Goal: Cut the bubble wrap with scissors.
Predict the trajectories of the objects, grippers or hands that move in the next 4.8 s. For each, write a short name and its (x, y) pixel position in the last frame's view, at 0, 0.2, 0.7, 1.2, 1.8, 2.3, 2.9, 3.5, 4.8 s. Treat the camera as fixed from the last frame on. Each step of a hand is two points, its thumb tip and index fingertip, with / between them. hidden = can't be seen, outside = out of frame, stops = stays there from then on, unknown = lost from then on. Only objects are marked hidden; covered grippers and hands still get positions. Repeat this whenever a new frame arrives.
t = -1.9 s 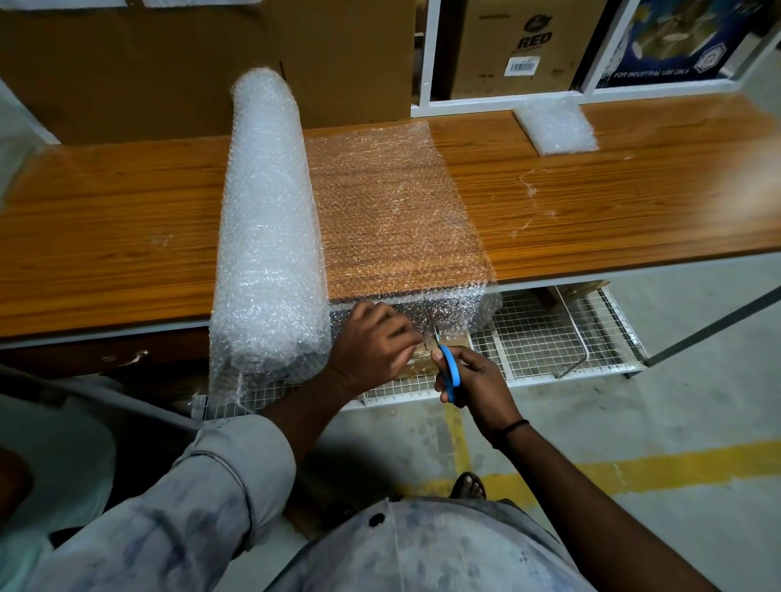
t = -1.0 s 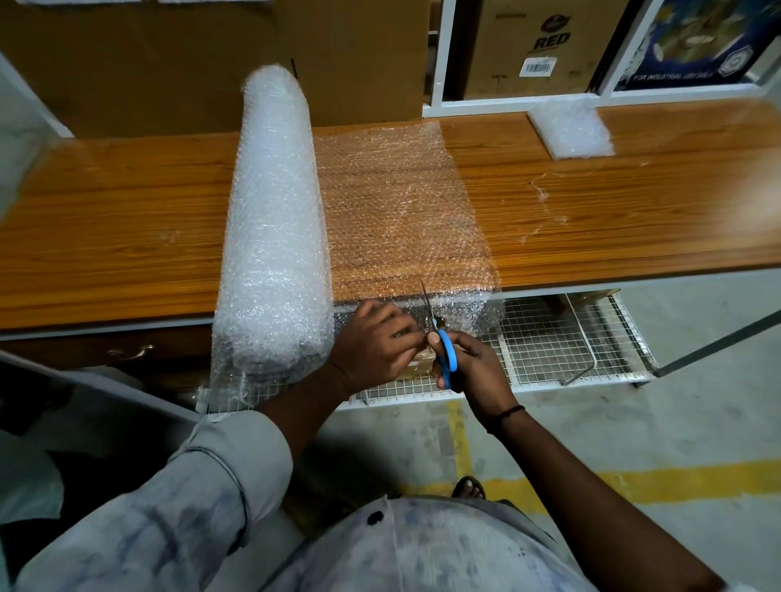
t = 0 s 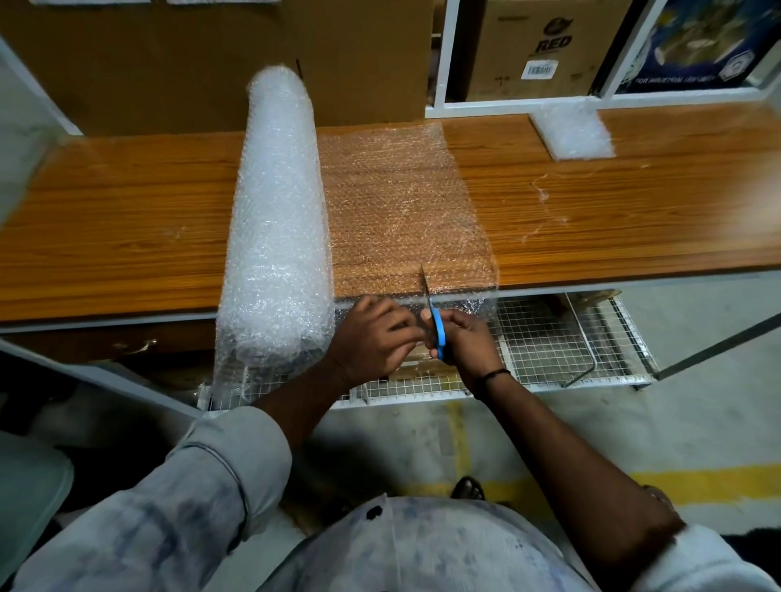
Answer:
blue-handled scissors: (434, 319) (433, 313) (430, 305) (429, 295) (423, 284) (423, 276) (427, 264) (421, 256) (418, 247)
left hand: (414, 337)/(421, 333) (413, 337)/(420, 332) (406, 305)/(407, 300) (397, 270)/(396, 265) (394, 268)/(393, 266) (393, 268)/(394, 265) (396, 265)/(395, 265) (392, 234)/(390, 230) (394, 230)/(391, 231)
right hand: (425, 317)/(421, 322) (423, 312)/(419, 316) (422, 307)/(420, 310) (420, 294)/(421, 305) (413, 276)/(419, 291) (421, 279)/(420, 289) (416, 266)/(422, 279) (408, 258)/(408, 272) (419, 250)/(419, 260)

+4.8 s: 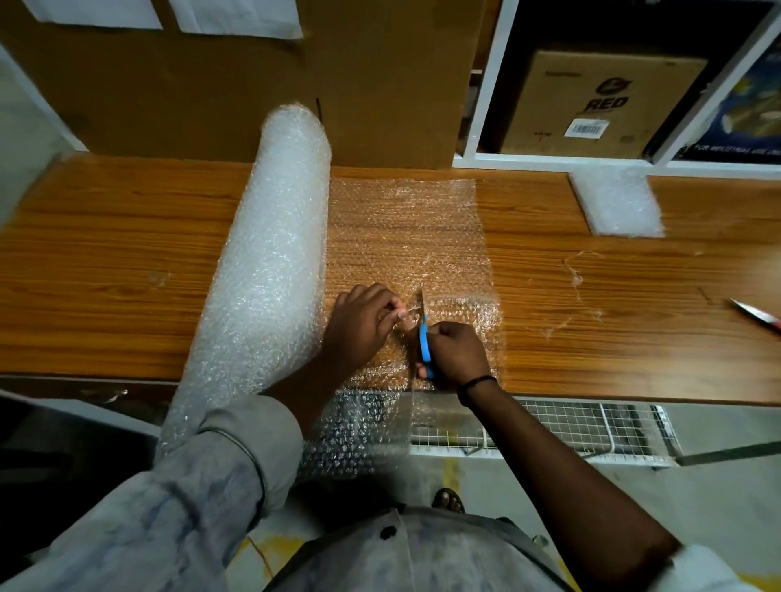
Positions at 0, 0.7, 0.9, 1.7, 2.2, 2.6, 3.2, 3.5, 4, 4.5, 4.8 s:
blue-handled scissors: (423, 333) (423, 317) (423, 315) (426, 299) (429, 302) (433, 291) (425, 273) (426, 277) (425, 264) (424, 258) (423, 252)
left hand: (399, 310)/(395, 309) (395, 309)/(395, 306) (395, 308)/(394, 306) (396, 307)/(395, 308) (403, 260)/(400, 257) (409, 255)/(405, 252) (402, 253)/(400, 253) (405, 251)/(404, 252) (399, 255)/(402, 251) stops
right hand: (424, 337)/(423, 349) (410, 317)/(416, 334) (411, 314)/(419, 333) (419, 299)/(422, 317) (418, 301)/(420, 317) (419, 285)/(420, 309) (406, 269)/(414, 289) (417, 274)/(422, 293) (405, 256)/(414, 276) (407, 246)/(415, 272) (403, 238)/(414, 264)

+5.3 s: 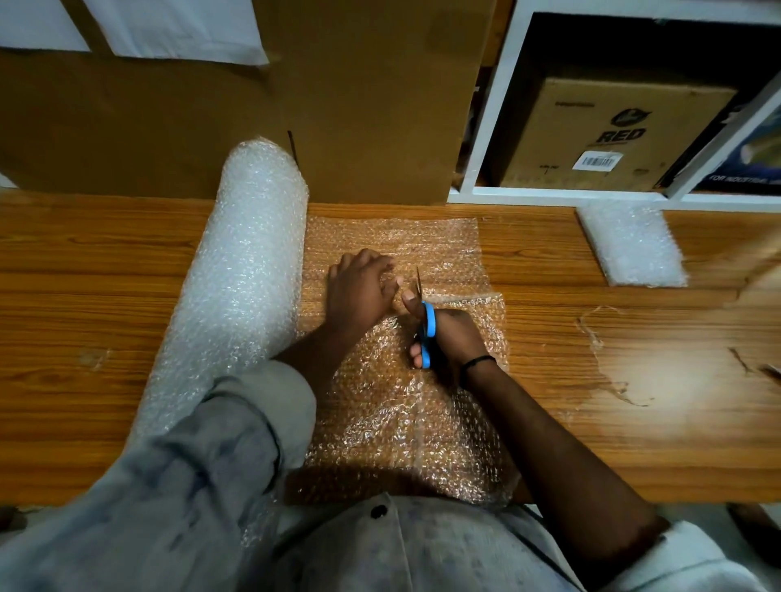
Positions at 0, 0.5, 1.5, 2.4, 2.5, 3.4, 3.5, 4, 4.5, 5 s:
blue-handled scissors: (426, 317) (419, 277) (423, 260) (424, 233) (422, 227) (421, 219) (420, 216) (416, 206) (435, 211) (510, 288)
cut strip of bubble wrap: hidden hidden hidden hidden hidden hidden hidden (462, 335) (462, 335) (464, 358)
left hand: (395, 278)/(392, 266) (392, 268)/(393, 266) (390, 267)/(393, 261) (396, 238)/(398, 236) (397, 239)/(399, 235) (400, 245)/(398, 222) (405, 243)/(398, 219) (398, 244)/(399, 225) (401, 242)/(397, 218) (457, 328)/(457, 295)
right hand: (403, 297)/(408, 331) (400, 278)/(407, 312) (403, 266)/(413, 295) (401, 247)/(410, 280) (400, 243)/(409, 275) (397, 229)/(410, 267) (396, 227)/(409, 264) (395, 221)/(411, 249) (421, 235)/(433, 250) (507, 309)/(524, 304)

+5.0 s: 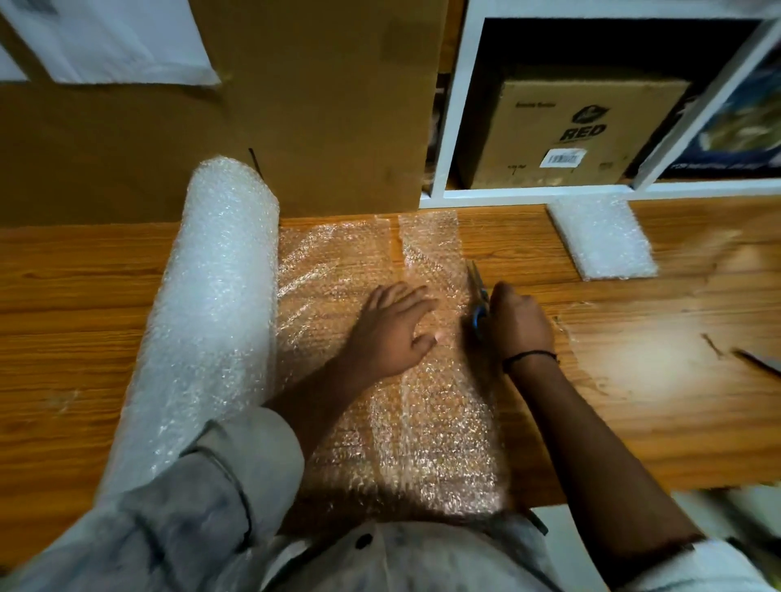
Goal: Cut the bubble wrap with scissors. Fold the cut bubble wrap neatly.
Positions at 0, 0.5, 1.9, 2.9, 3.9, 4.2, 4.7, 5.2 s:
blue-handled scissors: (480, 299) (531, 326) (549, 340) stops
cut strip of bubble wrap: (445, 366) (456, 365) (476, 378) (463, 353) (476, 349) (466, 331) (464, 323) (465, 324)
left hand: (436, 337)/(434, 302) (455, 355)/(447, 318) (476, 391)/(467, 379) (474, 410)/(447, 357) (466, 339)/(456, 312) (455, 347)/(440, 303) (455, 351)/(427, 309) (455, 373)/(445, 357)
right hand: (484, 314)/(501, 307) (534, 332)/(548, 320) (506, 440)/(505, 441) (479, 395)/(469, 373) (482, 343)/(486, 339) (474, 319)/(473, 303) (463, 361)/(461, 327) (470, 382)/(466, 339)

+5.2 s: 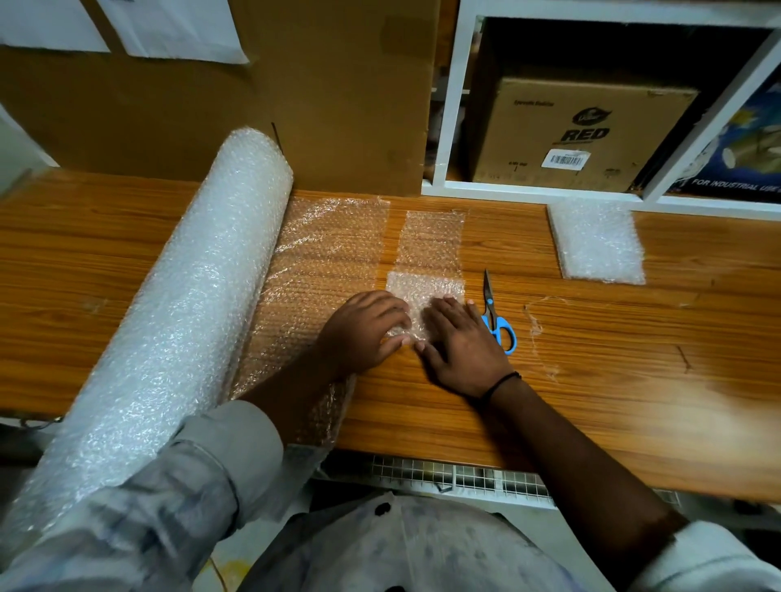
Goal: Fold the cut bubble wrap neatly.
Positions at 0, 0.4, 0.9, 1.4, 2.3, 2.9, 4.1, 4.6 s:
cut strip of bubble wrap: (425, 293) (424, 298) (430, 271) (424, 271) (420, 276) (498, 232) (569, 247) (581, 247)
left hand: (407, 334)/(404, 321) (413, 306)/(410, 306) (419, 244)/(412, 221) (415, 264)/(408, 239) (407, 278)/(381, 254) (477, 249)/(458, 218) (579, 224)/(560, 201) (591, 221)/(583, 194)
right hand: (418, 344)/(428, 309) (439, 321)/(440, 305) (445, 251)/(451, 245) (433, 256)/(435, 231) (439, 247)/(439, 252) (528, 210)/(541, 194) (595, 228)/(591, 211) (606, 223)/(602, 206)

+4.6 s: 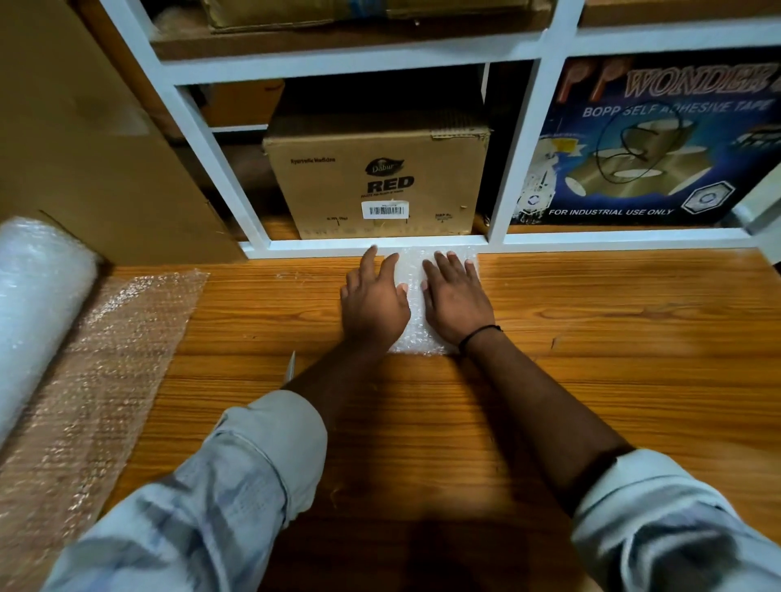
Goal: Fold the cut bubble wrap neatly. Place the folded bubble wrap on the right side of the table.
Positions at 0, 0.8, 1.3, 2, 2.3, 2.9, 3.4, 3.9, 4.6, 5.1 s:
bubble wrap roll: (27, 317) (27, 317) (27, 317) (27, 317) outside outside outside outside outside outside
left hand: (403, 285)/(396, 253) (388, 298)/(373, 265) (266, 339)/(250, 305) (48, 432)/(49, 394) (20, 436)/(8, 390) outside outside (5, 500)/outside outside outside
right hand: (426, 283)/(429, 259) (410, 293)/(418, 262) (285, 343)/(288, 304) (60, 428)/(94, 383) (27, 442)/(95, 383) (57, 438)/(114, 382) (7, 490)/(77, 423) (45, 477)/(112, 411) (45, 477)/(100, 417) (14, 519)/(90, 448)

